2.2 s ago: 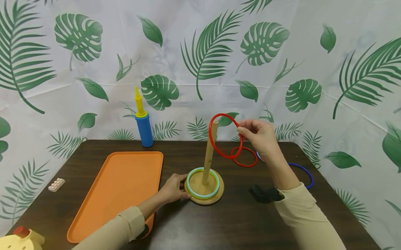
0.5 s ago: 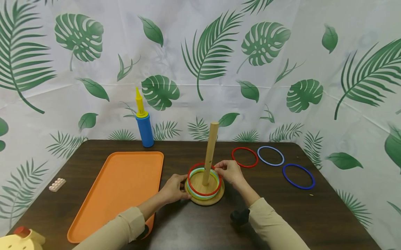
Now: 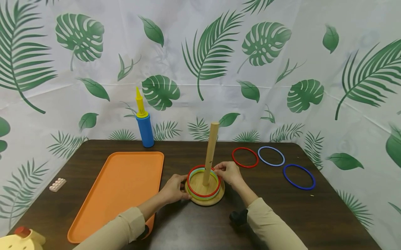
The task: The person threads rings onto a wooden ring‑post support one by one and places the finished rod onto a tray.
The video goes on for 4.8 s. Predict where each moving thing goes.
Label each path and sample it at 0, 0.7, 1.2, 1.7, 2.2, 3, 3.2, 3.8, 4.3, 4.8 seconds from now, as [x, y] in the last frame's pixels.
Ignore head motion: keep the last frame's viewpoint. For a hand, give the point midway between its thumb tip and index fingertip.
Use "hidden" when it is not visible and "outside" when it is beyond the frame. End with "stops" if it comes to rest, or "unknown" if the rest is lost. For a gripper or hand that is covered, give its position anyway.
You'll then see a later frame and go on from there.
right hand: [216, 171] [216, 171] [216, 172] [217, 172] [228, 167] [273, 164] [284, 166] [311, 176] [317, 182] [317, 184]

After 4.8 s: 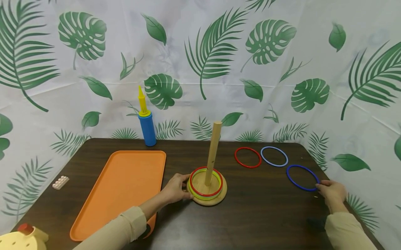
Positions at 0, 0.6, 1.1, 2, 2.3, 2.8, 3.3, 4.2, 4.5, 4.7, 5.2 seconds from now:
dark blue plastic ring: [303, 178] [302, 180] [297, 176] [288, 171] [275, 157] [255, 141] [236, 136] [217, 145] [214, 156] [213, 162] [209, 174]

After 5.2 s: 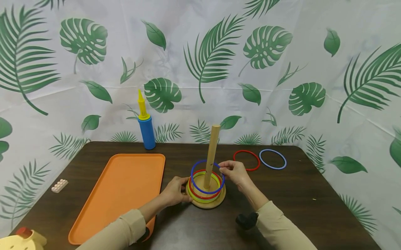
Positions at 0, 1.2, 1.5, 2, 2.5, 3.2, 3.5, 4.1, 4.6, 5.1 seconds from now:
dark blue plastic ring: [208, 176] [206, 183] stops
right hand: [222, 168] [218, 172] [218, 173] [217, 173] [222, 170] [250, 162] [259, 164] stops

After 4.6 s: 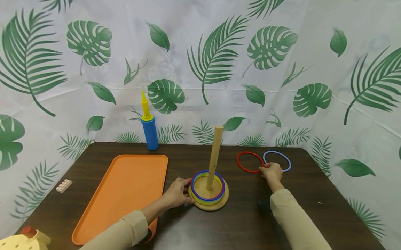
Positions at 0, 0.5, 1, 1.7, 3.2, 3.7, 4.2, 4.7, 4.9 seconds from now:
red plastic ring: [250, 162] [249, 163] [248, 169] [250, 172] [248, 142] [239, 136] [229, 136] [222, 139] [220, 141]
right hand: [263, 168] [263, 168] [264, 171] [266, 171] [260, 142] [252, 135] [241, 133] [235, 136] [233, 137]

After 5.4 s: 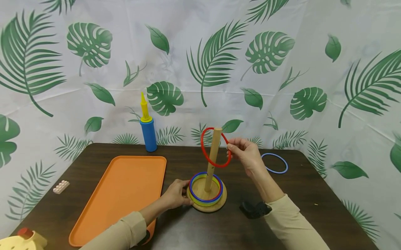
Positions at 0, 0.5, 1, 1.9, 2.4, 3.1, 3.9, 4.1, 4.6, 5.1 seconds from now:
red plastic ring: [216, 147] [213, 157] [211, 170] [208, 183] [207, 184] stops
right hand: [229, 144] [227, 153] [224, 164] [222, 174] [221, 175] [220, 176] [220, 177] stops

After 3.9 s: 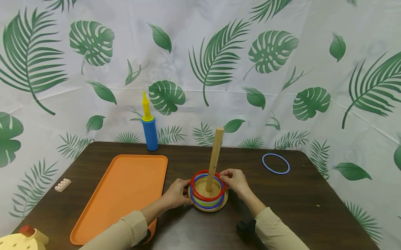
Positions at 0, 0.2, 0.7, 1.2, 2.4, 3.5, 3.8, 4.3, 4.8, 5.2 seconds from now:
right hand: [221, 177] [221, 177] [219, 177] [219, 178] [220, 176] [219, 175] [219, 175] [226, 169] [250, 162] [274, 163]

